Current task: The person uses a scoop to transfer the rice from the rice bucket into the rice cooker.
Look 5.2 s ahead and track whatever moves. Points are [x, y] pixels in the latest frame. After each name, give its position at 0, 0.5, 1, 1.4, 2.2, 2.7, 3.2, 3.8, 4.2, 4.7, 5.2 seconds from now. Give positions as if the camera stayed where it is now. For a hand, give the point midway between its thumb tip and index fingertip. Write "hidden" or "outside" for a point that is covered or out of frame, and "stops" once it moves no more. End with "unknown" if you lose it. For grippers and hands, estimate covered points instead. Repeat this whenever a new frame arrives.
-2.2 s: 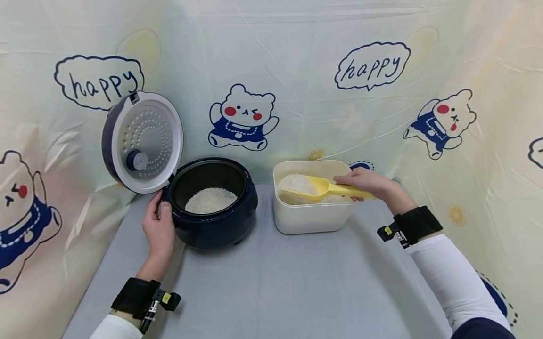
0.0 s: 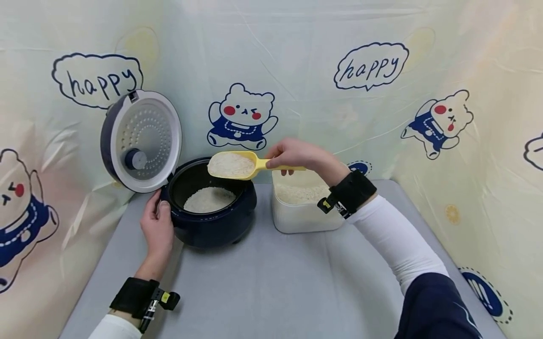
yellow plastic rice scoop: [252, 165] [245, 165] [240, 160] [237, 159] [238, 168] [242, 166] [266, 166] [308, 168] [331, 172] [338, 181] [336, 185]
right hand: [257, 167] [249, 167] [246, 163] [242, 162] [249, 168] [255, 170] [275, 174] [317, 179] [338, 181] stops

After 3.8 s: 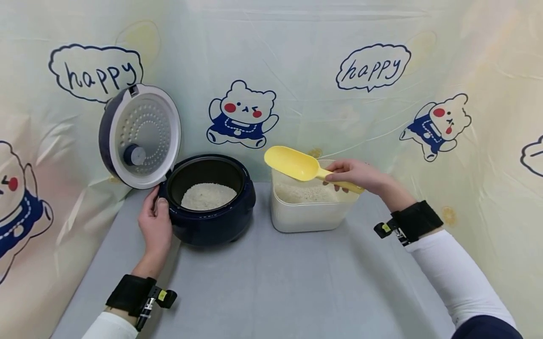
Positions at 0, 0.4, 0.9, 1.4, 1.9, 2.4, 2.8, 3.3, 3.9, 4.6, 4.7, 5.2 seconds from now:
yellow plastic rice scoop: [309, 168] [331, 172] [338, 182] [336, 185] [328, 192] [333, 191] [332, 193] [326, 193] [320, 194] [316, 195] stops
right hand: [317, 179] [338, 181] [343, 183] [340, 182] [330, 189] [332, 188] [330, 191] [325, 192] [319, 193] [315, 194] stops

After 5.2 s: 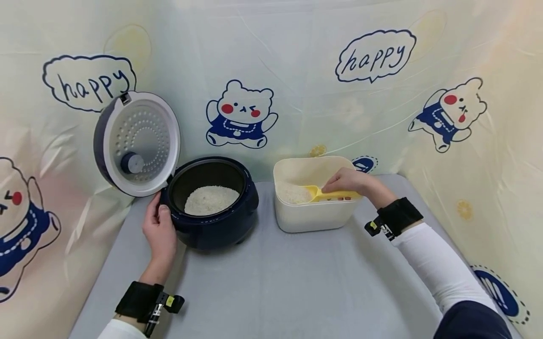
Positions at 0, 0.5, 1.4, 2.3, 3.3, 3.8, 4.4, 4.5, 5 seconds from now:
yellow plastic rice scoop: [316, 194] [318, 191] [328, 181] [316, 172] [257, 161] [254, 159] [239, 162] [238, 161] [240, 158]
right hand: [317, 193] [322, 190] [333, 182] [322, 175] [260, 161] [257, 160] [239, 162] [239, 162] [245, 158]

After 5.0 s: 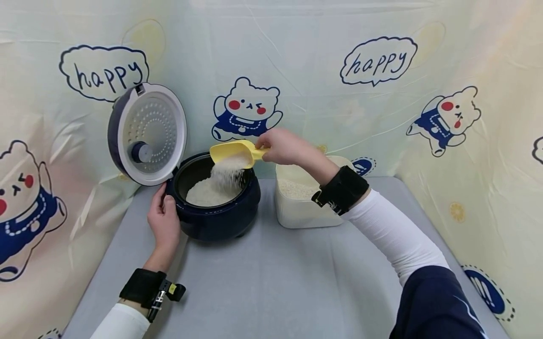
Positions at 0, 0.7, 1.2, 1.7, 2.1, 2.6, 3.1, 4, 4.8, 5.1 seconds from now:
yellow plastic rice scoop: [247, 153] [244, 150] [251, 159] [302, 163] [333, 174] [341, 180] [335, 188] [321, 191] [316, 191] [313, 191]
right hand: [252, 154] [253, 155] [259, 167] [309, 171] [337, 176] [343, 181] [335, 185] [322, 190] [319, 191] [316, 190]

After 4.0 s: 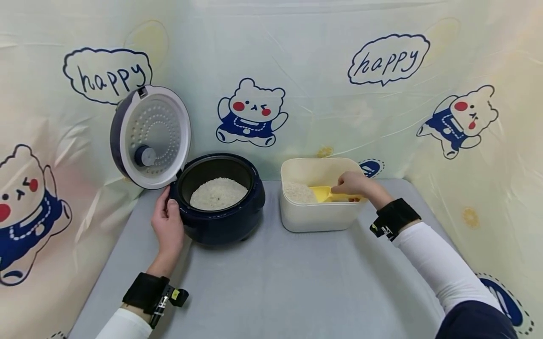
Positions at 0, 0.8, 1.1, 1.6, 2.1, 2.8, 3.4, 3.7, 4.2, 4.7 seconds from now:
yellow plastic rice scoop: [327, 194] [322, 194] [319, 194] [321, 190] [325, 185] [332, 176] [313, 168] [291, 165] [258, 168] [251, 167]
right hand: [328, 193] [325, 194] [322, 193] [326, 189] [332, 185] [340, 180] [323, 172] [301, 168] [266, 167] [257, 167]

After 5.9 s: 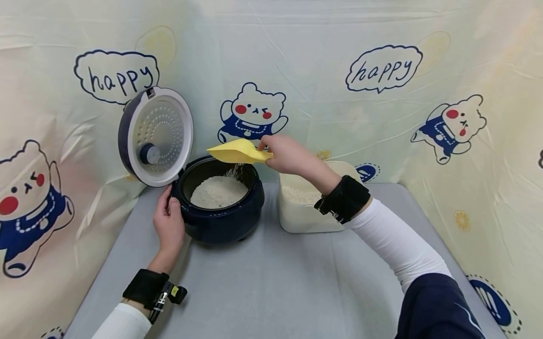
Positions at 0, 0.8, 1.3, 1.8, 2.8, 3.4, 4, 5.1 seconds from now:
yellow plastic rice scoop: [246, 152] [265, 164] [306, 169] [345, 185] [344, 195] [336, 198] [333, 199] [329, 200]
right hand: [256, 156] [272, 171] [312, 175] [346, 183] [338, 188] [333, 193] [328, 196] [326, 197]

